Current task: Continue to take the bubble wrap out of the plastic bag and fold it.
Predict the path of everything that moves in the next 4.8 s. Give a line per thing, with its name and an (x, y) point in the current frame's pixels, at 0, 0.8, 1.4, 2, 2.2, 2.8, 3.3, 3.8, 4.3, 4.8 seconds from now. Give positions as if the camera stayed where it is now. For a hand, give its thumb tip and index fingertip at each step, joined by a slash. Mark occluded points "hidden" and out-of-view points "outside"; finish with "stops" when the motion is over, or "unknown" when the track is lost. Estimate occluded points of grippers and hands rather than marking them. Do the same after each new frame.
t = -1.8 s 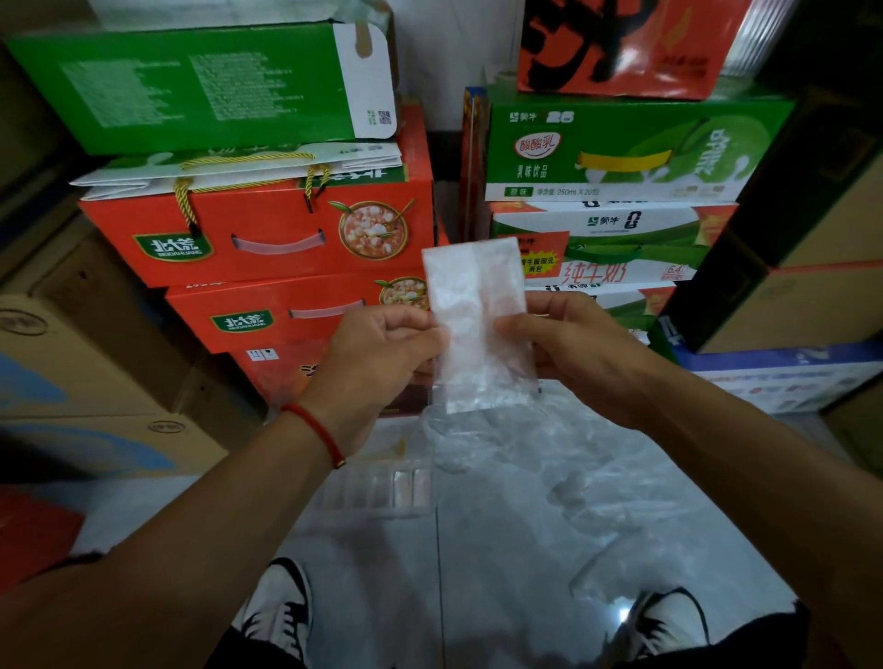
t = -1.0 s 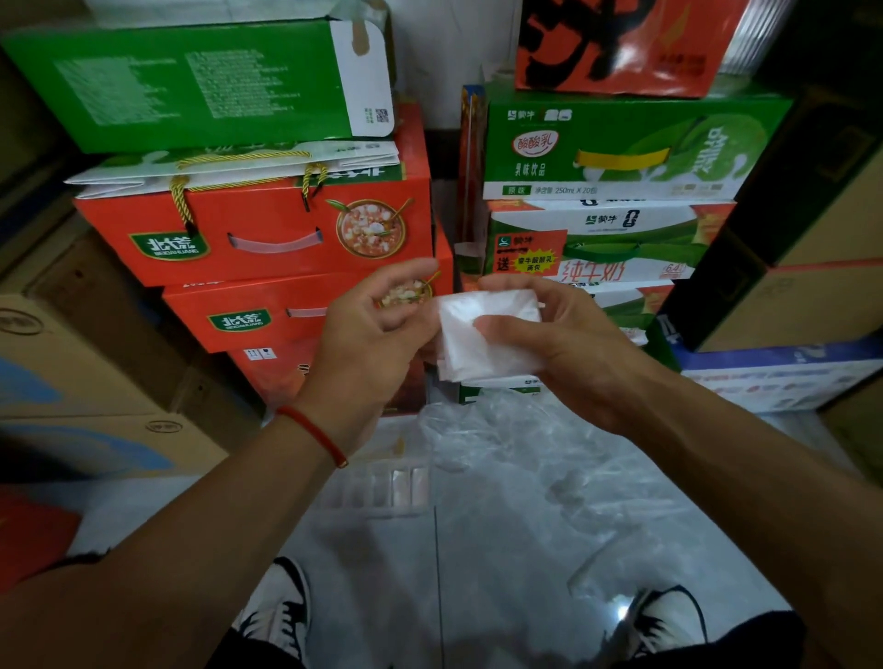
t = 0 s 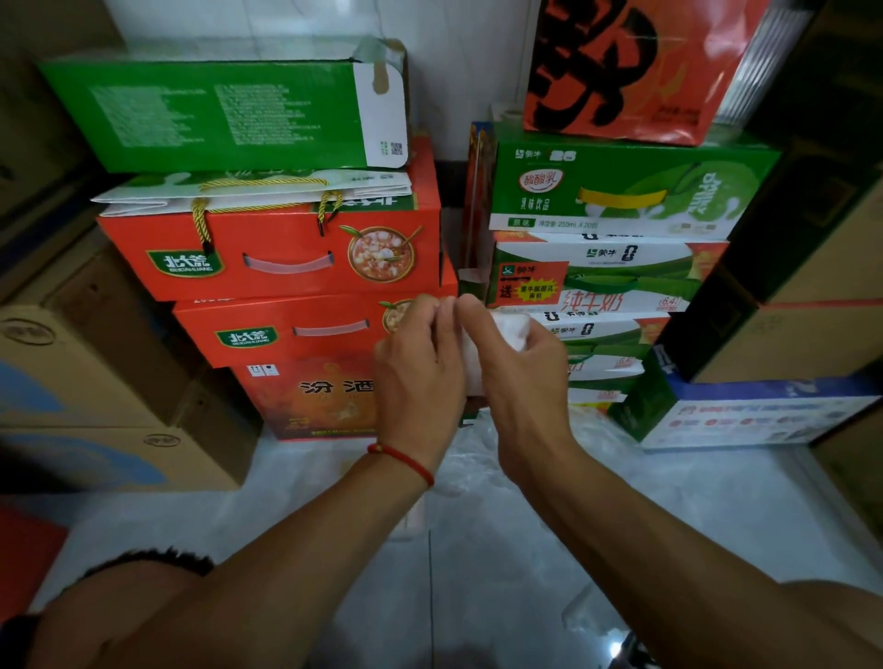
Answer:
folded translucent plastic wrap: (490, 345) (468, 333) (472, 333) (457, 327) (463, 323) (465, 324) (454, 327) (464, 327) (465, 331) (471, 335)
left hand: (445, 298)/(450, 336) (423, 277)/(423, 325) (429, 291)/(434, 339) (411, 271)/(414, 325) (405, 268)/(407, 321) (421, 281)/(430, 316) (415, 279)/(432, 299) (428, 278)/(451, 291) (432, 286)/(454, 305) (460, 282)/(482, 305)
right hand: (462, 300)/(469, 323) (517, 271)/(483, 328) (451, 289)/(453, 323) (490, 267)/(487, 330) (506, 256)/(468, 305) (472, 286)/(464, 295) (476, 289)/(457, 293) (481, 286)/(466, 296) (481, 288)/(459, 292) (494, 285)/(481, 288)

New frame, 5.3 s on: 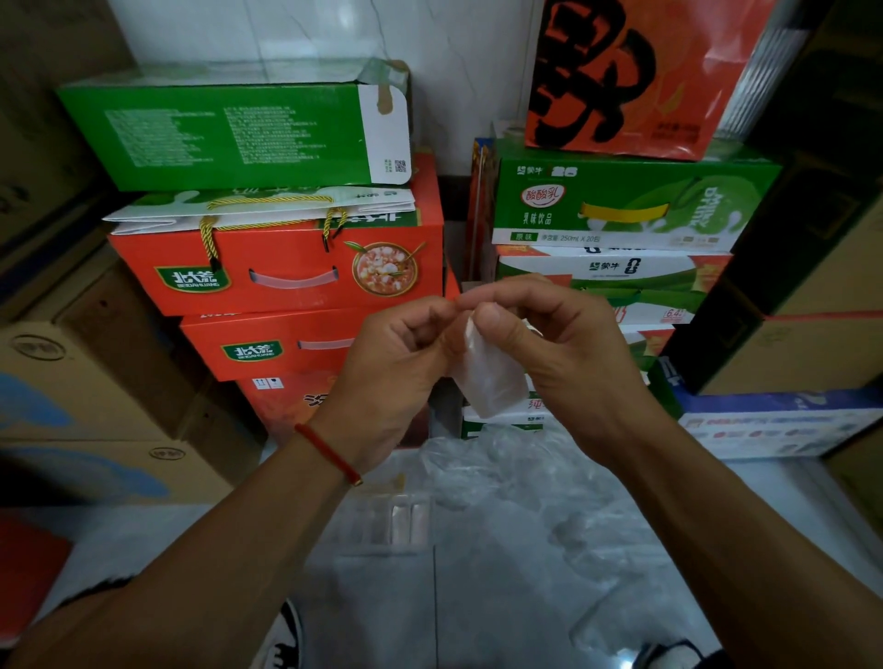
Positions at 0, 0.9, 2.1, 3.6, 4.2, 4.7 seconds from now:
folded translucent plastic wrap: (487, 367) (488, 359) (471, 339) (459, 343) (483, 328) (467, 318)
left hand: (471, 323)/(487, 324) (508, 394)/(528, 406) (420, 303)/(436, 333) (418, 297)/(430, 325) (455, 338)/(467, 332) (435, 327)/(441, 308)
right hand: (480, 312)/(465, 304) (477, 327)/(474, 341) (447, 315)/(458, 337) (459, 319)/(446, 332) (484, 305)/(492, 323) (502, 335)/(485, 330)

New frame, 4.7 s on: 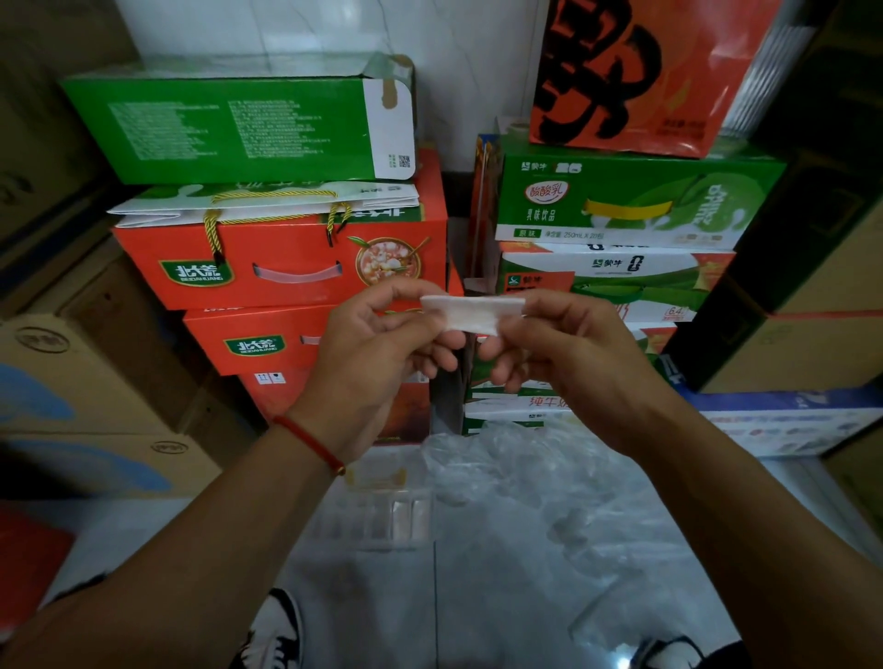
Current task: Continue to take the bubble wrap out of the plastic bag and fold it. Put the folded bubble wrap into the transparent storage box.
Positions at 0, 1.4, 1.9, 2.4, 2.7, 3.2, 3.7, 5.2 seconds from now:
folded translucent plastic wrap: (472, 313) (467, 353) (467, 353) (470, 350) (475, 361) (413, 387) (414, 473) (415, 514)
left hand: (440, 322)/(446, 303) (452, 350)/(457, 350) (451, 350)/(455, 357) (447, 346)/(452, 348) (457, 372)/(460, 369) (402, 394)/(400, 398) (299, 486)/(295, 473) (316, 476)/(319, 474)
right hand: (507, 330)/(490, 325) (489, 344)/(493, 348) (483, 349)/(477, 358) (501, 342)/(491, 353) (515, 341)/(507, 347) (459, 364)/(456, 376) (422, 469)/(428, 469) (416, 535)/(420, 499)

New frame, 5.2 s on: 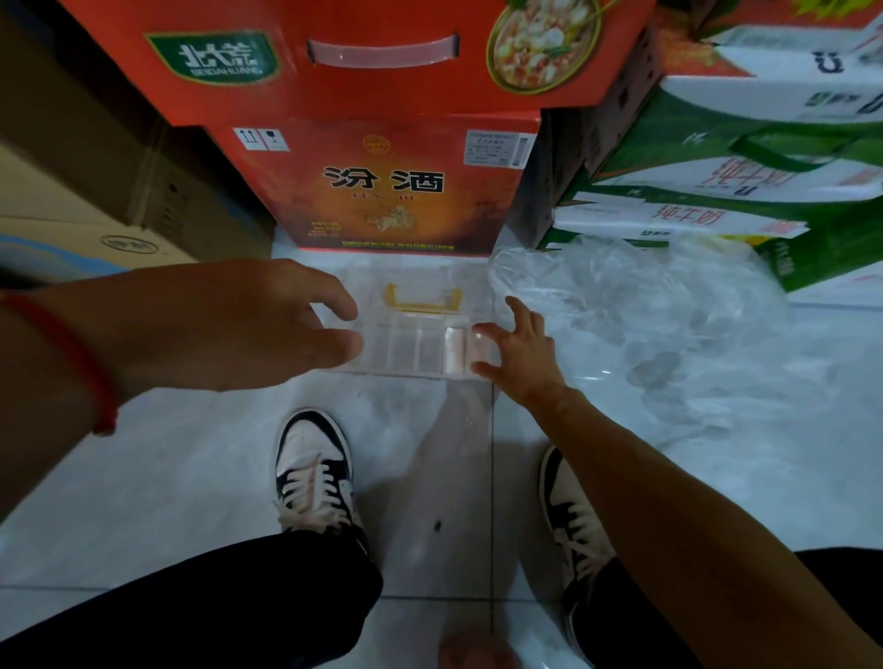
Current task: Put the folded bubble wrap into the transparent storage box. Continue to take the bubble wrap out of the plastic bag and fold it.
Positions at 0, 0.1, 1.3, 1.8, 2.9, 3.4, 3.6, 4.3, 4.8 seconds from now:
thin clear plastic bag: (535, 287) (535, 287) (542, 306) (665, 343) (701, 139) (702, 75) (709, 35) (734, 36) (750, 56)
left hand: (374, 338)/(371, 322) (379, 338)/(374, 321) (464, 313)/(453, 288) (802, 308)/(858, 187) outside outside outside unknown
right hand: (475, 369)/(479, 328) (473, 369)/(478, 326) (561, 361)/(561, 344) outside outside unknown

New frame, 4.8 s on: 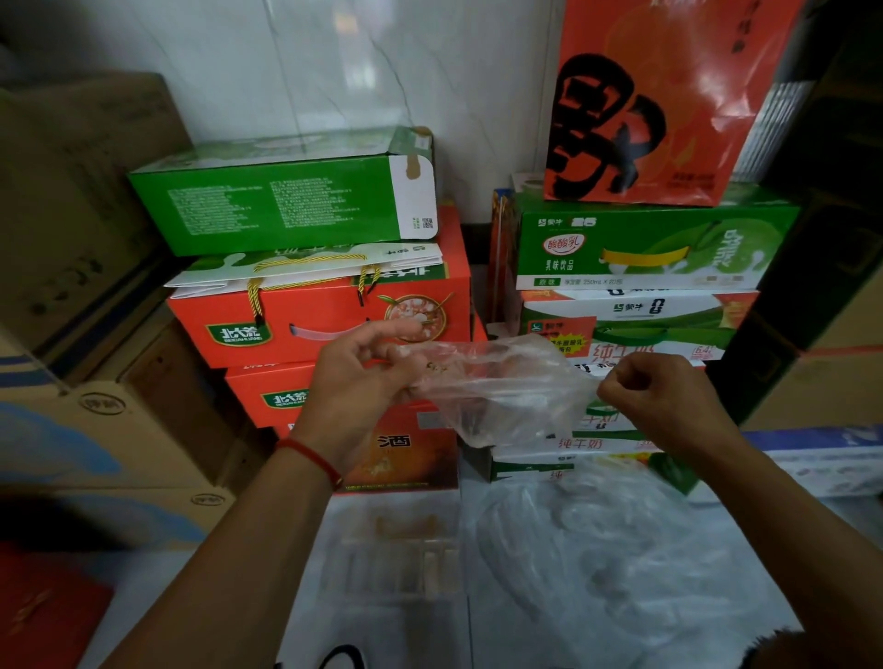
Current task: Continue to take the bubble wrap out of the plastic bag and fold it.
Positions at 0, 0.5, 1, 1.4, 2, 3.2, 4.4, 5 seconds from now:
thin clear plastic bag: (499, 389) (499, 385) (484, 421) (508, 455) (496, 478) (484, 442) (468, 424) (455, 408)
left hand: (422, 364)/(421, 330) (389, 336)/(397, 335) (350, 340)/(351, 348) (516, 429)/(509, 369) (485, 381)/(487, 388) (468, 368)/(473, 366) (387, 330)/(395, 338) (361, 313)/(370, 342)
right hand: (599, 386)/(610, 398) (607, 387)/(614, 402) (603, 424)/(610, 430) (559, 437)/(565, 438) (542, 418)/(542, 417) (554, 381)/(516, 418) (597, 385)/(609, 459) (608, 376)/(599, 414)

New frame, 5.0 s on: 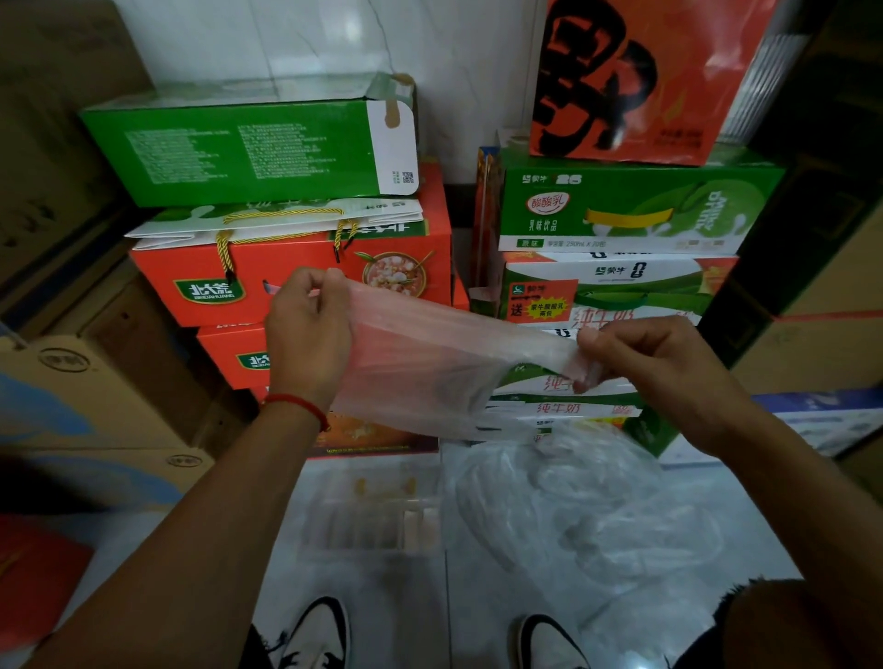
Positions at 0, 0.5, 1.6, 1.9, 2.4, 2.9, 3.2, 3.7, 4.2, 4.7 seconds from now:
thin clear plastic bag: (430, 363) (426, 367) (447, 353) (453, 354) (440, 399) (519, 415) (480, 374) (503, 431) (439, 400) (429, 379)
left hand: (334, 265)/(345, 297) (325, 262)/(340, 285) (342, 255)/(350, 284) (343, 254)/(352, 284) (458, 311)/(451, 324) (439, 368)/(447, 349) (416, 336)/(403, 324) (445, 350)/(442, 314) (377, 307)/(388, 319) (363, 298)/(374, 320)
right hand: (584, 330)/(573, 369) (590, 348)/(583, 331) (621, 291)/(617, 307) (626, 294)/(622, 312) (478, 365)/(478, 359) (537, 333)/(541, 345) (474, 376)/(485, 326) (472, 388)/(469, 369) (546, 313)/(521, 344) (563, 324)/(525, 376)

